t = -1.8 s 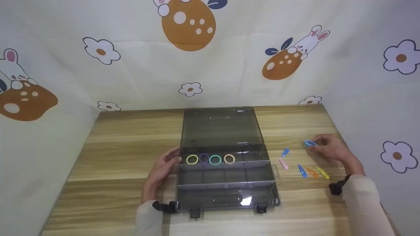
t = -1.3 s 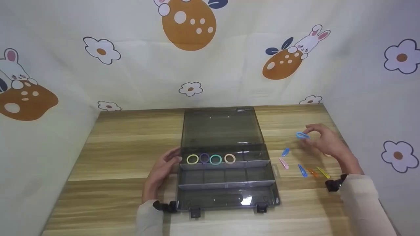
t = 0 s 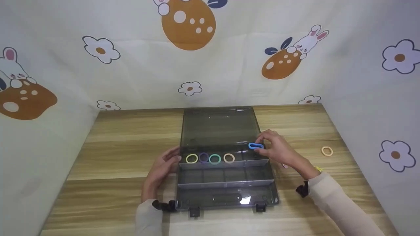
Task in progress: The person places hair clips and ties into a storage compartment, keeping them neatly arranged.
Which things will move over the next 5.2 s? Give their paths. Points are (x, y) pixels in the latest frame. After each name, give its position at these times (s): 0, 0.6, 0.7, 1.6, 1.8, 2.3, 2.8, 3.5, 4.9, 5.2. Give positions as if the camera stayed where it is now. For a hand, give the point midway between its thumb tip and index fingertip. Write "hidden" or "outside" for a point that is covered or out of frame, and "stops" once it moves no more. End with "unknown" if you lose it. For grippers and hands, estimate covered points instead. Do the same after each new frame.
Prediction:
blue hair tie: (256, 146) (246, 150) (246, 151) (244, 153) (243, 153) (243, 157) stops
right hand: (253, 149) (244, 153) (243, 154) (241, 157) (240, 157) (242, 153) (255, 147) (284, 145) (330, 148) (326, 151)

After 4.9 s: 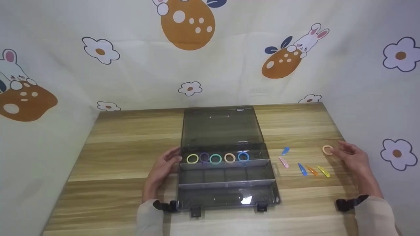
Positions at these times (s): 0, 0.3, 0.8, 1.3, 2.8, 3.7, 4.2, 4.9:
peach hair tie: (328, 150) (328, 150) (327, 150) (326, 149) (284, 137) (260, 146) (259, 149) (257, 154)
right hand: (331, 147) (327, 150) (323, 154) (322, 153) (281, 141) (257, 150) (255, 153) (262, 145)

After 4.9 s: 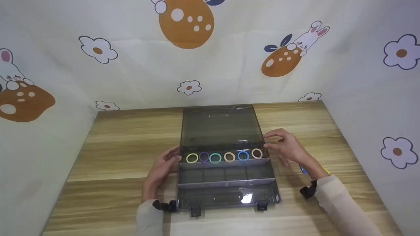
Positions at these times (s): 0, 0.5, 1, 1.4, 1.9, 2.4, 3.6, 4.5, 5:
blue snap hair clip: (285, 150) (285, 150) (285, 150) (285, 150) (285, 149) (284, 149) (277, 138) (239, 141) (215, 151)
right hand: (262, 144) (274, 143) (280, 147) (282, 150) (282, 151) (283, 151) (276, 141) (239, 145) (216, 153)

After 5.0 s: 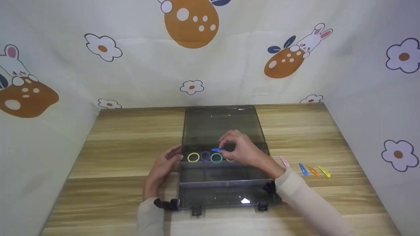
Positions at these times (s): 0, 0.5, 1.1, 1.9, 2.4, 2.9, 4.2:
blue snap hair clip: (217, 150) (204, 156) (197, 163) (194, 173) stops
right hand: (218, 152) (202, 159) (196, 167) (193, 175) (191, 175) (197, 166) (256, 147)

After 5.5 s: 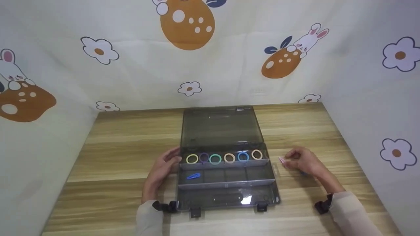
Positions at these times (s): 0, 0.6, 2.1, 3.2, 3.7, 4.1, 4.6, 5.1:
pink snap hair clip: (283, 161) (283, 159) (283, 159) (276, 148) (259, 142) (239, 142) (218, 153) (209, 159)
right hand: (282, 163) (282, 164) (283, 162) (277, 152) (260, 146) (240, 147) (218, 155) (210, 162)

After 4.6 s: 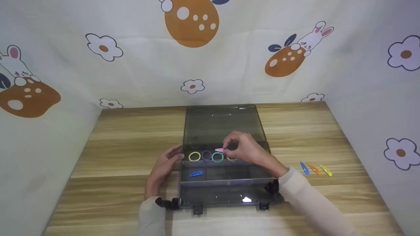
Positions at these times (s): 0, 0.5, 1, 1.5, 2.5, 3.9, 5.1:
pink snap hair clip: (220, 150) (211, 156) (210, 164) (209, 167) (210, 171) stops
right hand: (221, 153) (212, 159) (211, 166) (211, 169) (211, 172) (235, 150) (296, 149)

